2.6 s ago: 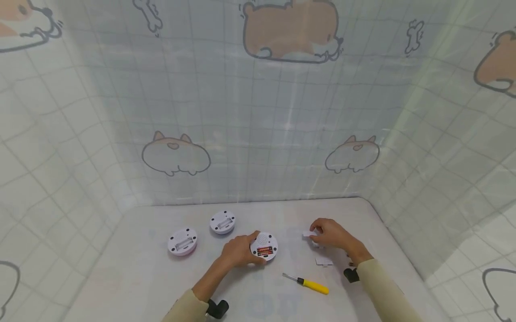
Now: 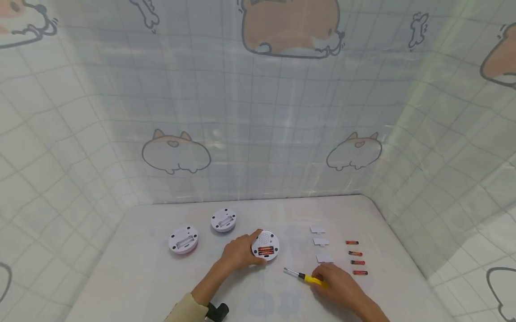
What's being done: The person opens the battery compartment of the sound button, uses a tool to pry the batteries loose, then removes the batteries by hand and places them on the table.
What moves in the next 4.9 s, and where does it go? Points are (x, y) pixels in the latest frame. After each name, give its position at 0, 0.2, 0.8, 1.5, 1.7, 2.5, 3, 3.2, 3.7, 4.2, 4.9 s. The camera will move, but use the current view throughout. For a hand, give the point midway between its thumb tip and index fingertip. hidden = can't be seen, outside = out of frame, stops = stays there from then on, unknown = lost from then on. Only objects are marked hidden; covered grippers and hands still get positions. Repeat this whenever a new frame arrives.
yellow-handled screwdriver: (307, 278) (307, 272) (302, 258) (297, 252) (295, 251) (289, 250) (286, 251) (287, 252) (289, 251) (292, 251) (293, 250)
right hand: (306, 288) (305, 281) (300, 263) (294, 256) (291, 255) (282, 256) (279, 256) (279, 256) (281, 257) (284, 254) (286, 252)

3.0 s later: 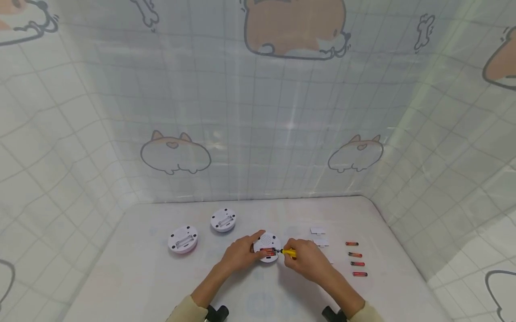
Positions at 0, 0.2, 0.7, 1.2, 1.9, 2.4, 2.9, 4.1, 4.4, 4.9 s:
right hand: (278, 257) (279, 257) (281, 257) (284, 255) (286, 253) (287, 251) (288, 252) (284, 260) stops

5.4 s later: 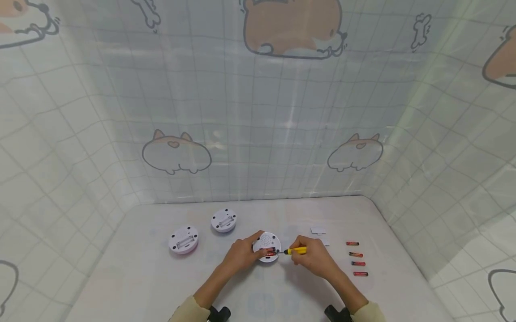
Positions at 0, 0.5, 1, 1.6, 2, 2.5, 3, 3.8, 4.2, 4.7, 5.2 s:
right hand: (284, 255) (282, 259) (282, 256) (289, 251) (289, 259) (290, 256) (286, 251) (286, 250) (277, 251) (272, 254) (283, 246)

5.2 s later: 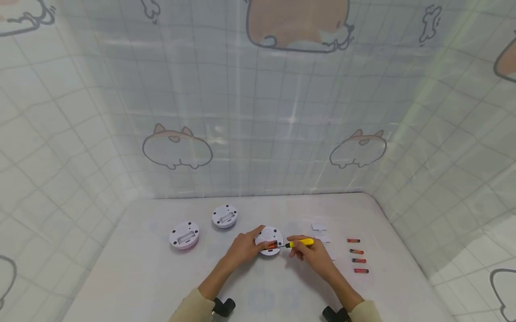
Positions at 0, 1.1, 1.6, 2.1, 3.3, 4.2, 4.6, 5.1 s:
yellow-handled screwdriver: (294, 244) (295, 246) (308, 253) (310, 260) (309, 268) stops
right hand: (284, 242) (290, 247) (303, 257) (309, 267) (310, 280) (302, 263) (284, 248) (270, 244)

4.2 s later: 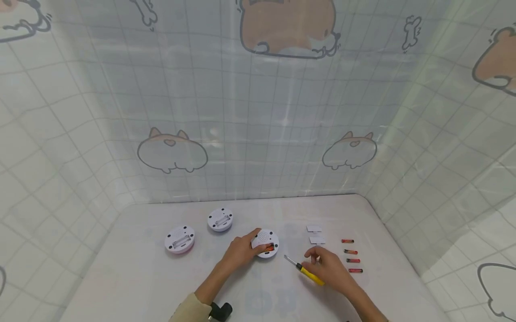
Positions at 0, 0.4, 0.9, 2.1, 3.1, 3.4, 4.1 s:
red battery: (268, 244) (268, 244) (268, 244) (275, 244) (342, 227) (342, 230) (344, 233)
right hand: (297, 264) (279, 249) (266, 245) (275, 245) (342, 229) (342, 233) (344, 235)

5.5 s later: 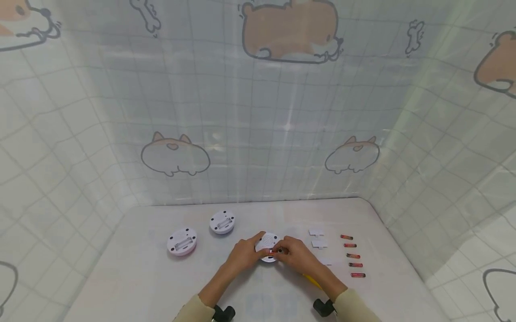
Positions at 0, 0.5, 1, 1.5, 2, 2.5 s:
round white sound button: (268, 247) (269, 248) (264, 245) (255, 241) (249, 242) (244, 248)
red battery: (272, 253) (275, 253) (282, 244) (314, 231) (341, 227) (342, 228)
left hand: (259, 245) (259, 243) (253, 240) (243, 236) (237, 237) (234, 244)
right hand: (265, 257) (265, 257) (277, 247) (311, 234) (339, 230) (342, 232)

